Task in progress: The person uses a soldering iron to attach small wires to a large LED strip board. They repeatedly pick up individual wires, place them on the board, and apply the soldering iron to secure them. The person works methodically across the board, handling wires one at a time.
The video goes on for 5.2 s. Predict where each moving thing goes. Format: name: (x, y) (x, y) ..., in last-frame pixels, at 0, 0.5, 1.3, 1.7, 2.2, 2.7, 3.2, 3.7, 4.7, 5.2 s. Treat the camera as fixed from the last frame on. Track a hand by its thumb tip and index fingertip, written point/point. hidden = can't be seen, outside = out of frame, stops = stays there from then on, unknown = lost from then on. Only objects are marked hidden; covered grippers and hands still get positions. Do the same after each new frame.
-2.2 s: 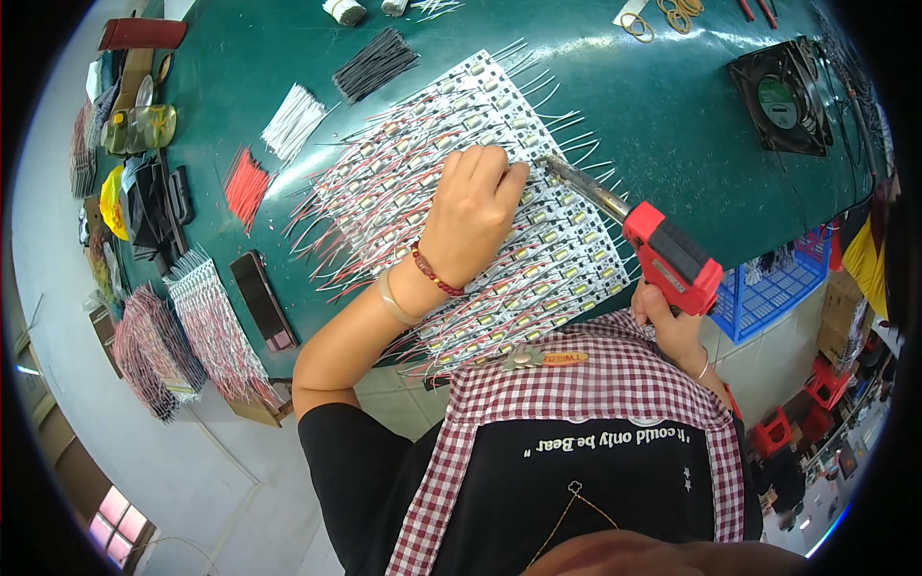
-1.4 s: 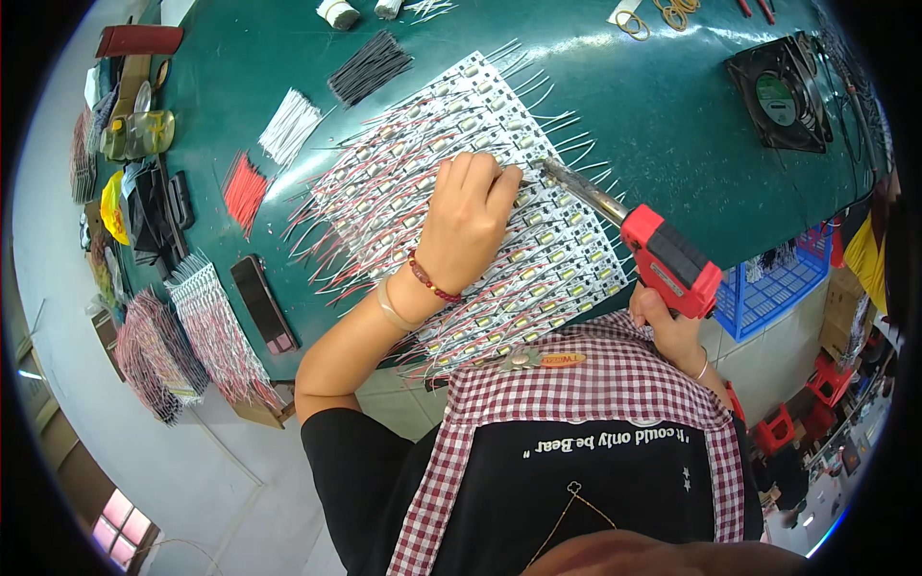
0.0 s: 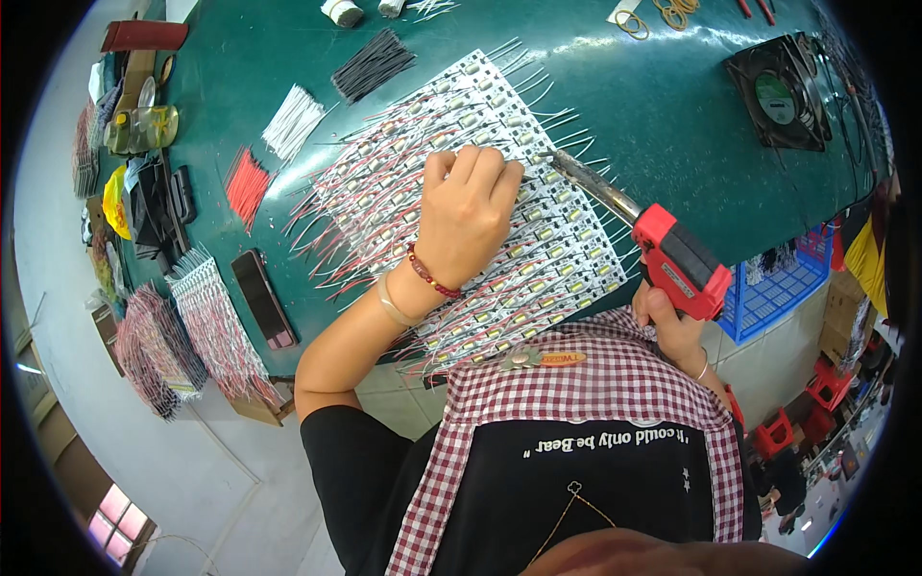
red and black soldering gun: (664, 248) (660, 265) (666, 270) (670, 282) (662, 286) (666, 283) (663, 284) (666, 285) (664, 296) (665, 299)
left hand: (498, 186)/(519, 171) (512, 204)/(531, 186) (511, 205)/(532, 189) (517, 224)/(542, 208) (525, 225)/(540, 206) (522, 220)/(542, 206) (519, 222)/(540, 207) (518, 220)/(540, 207) (530, 242)/(545, 224) (532, 242)/(547, 224)
right hand: (644, 293)/(641, 293) (641, 306)/(638, 296) (643, 312)/(638, 307) (647, 323)/(643, 315) (639, 326)/(637, 316) (641, 324)/(639, 315) (640, 325)/(636, 318) (643, 324)/(638, 313) (642, 332)/(641, 326) (641, 337)/(642, 321)

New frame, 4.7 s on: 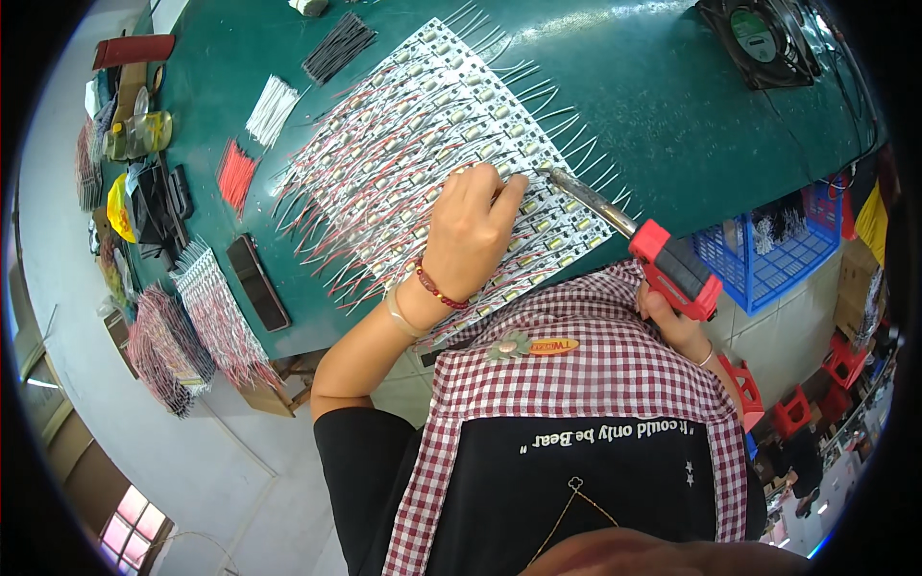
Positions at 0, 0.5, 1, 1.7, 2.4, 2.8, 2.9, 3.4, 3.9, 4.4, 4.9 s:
red and black soldering gun: (661, 258) (662, 261) (666, 259) (682, 250) (664, 247) (680, 245) (689, 245) (674, 261) (671, 268) (668, 267) (681, 268)
left hand: (506, 202)/(520, 182) (509, 202)/(522, 182) (508, 199)/(523, 182) (506, 194)/(522, 182) (511, 199)/(525, 180) (507, 195)/(523, 182) (497, 195)/(515, 182) (514, 212)/(534, 197) stops
right hand: (639, 297)/(639, 292) (639, 303)/(639, 285) (641, 301)/(643, 291) (658, 299)/(650, 286) (645, 289)/(643, 274) (663, 289)/(655, 290) (668, 286)/(660, 288) (653, 303)/(650, 296) (649, 303)/(651, 299) (647, 303)/(649, 290) (657, 306)/(654, 298)

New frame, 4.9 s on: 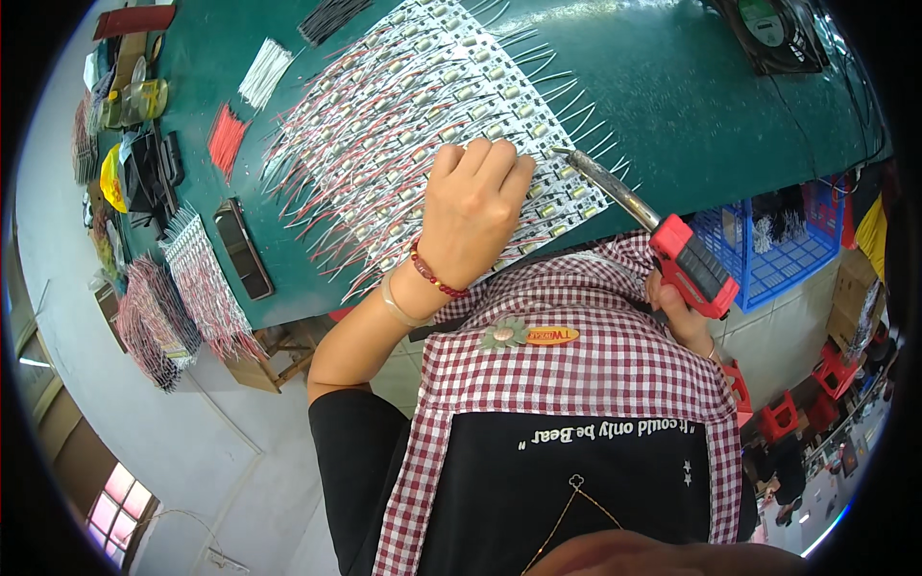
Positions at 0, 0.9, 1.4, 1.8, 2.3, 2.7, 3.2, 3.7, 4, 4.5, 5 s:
red and black soldering gun: (680, 252) (674, 265) (674, 268) (672, 271) (667, 271) (682, 269) (686, 274) (672, 282) (679, 283) (687, 286) (676, 293)
left hand: (514, 177)/(529, 168) (525, 196)/(544, 182) (525, 196)/(544, 184) (528, 197)/(545, 183) (527, 197)/(544, 183) (528, 195)/(543, 182) (531, 212)/(552, 202) (537, 215)/(552, 198) (534, 210)/(554, 199) (533, 220)/(554, 208) (544, 222)/(563, 213)
right hand: (654, 289)/(651, 282) (645, 301)/(647, 293) (645, 305)/(648, 295) (647, 305)/(650, 295) (645, 304)/(649, 291) (654, 304)/(653, 297) (655, 310)/(654, 302) (647, 316)/(651, 308) (653, 320)/(653, 309) (659, 319)/(658, 311) (648, 327)/(652, 318)

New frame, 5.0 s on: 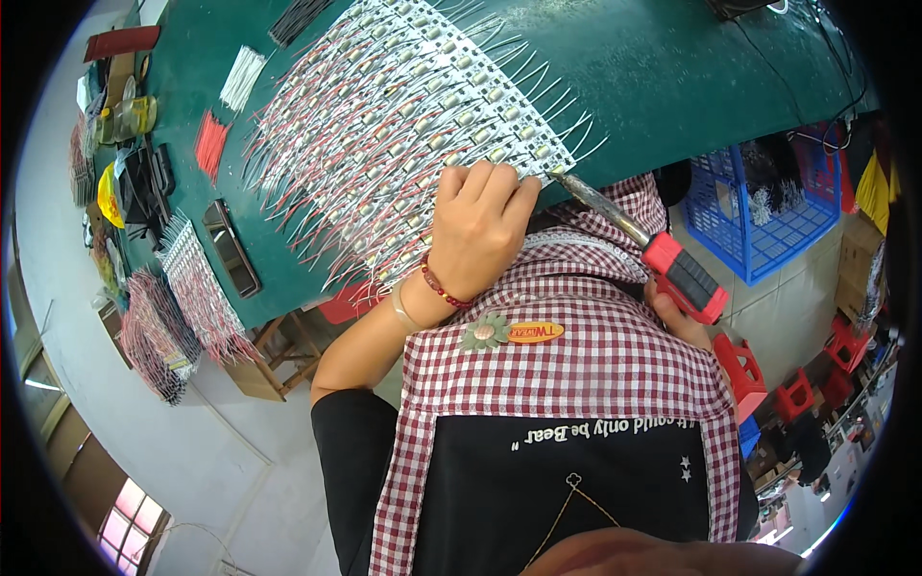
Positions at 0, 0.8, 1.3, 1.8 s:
red and black soldering gun: (671, 265) (678, 271) (702, 251) (703, 105)
left hand: (520, 195)/(537, 183) (522, 195)/(536, 184) (493, 215)/(515, 194) (246, 192)/(241, 183)
right hand: (645, 303)/(649, 294) (649, 312)/(651, 301) (680, 288)/(666, 269) (729, 160)/(685, 128)

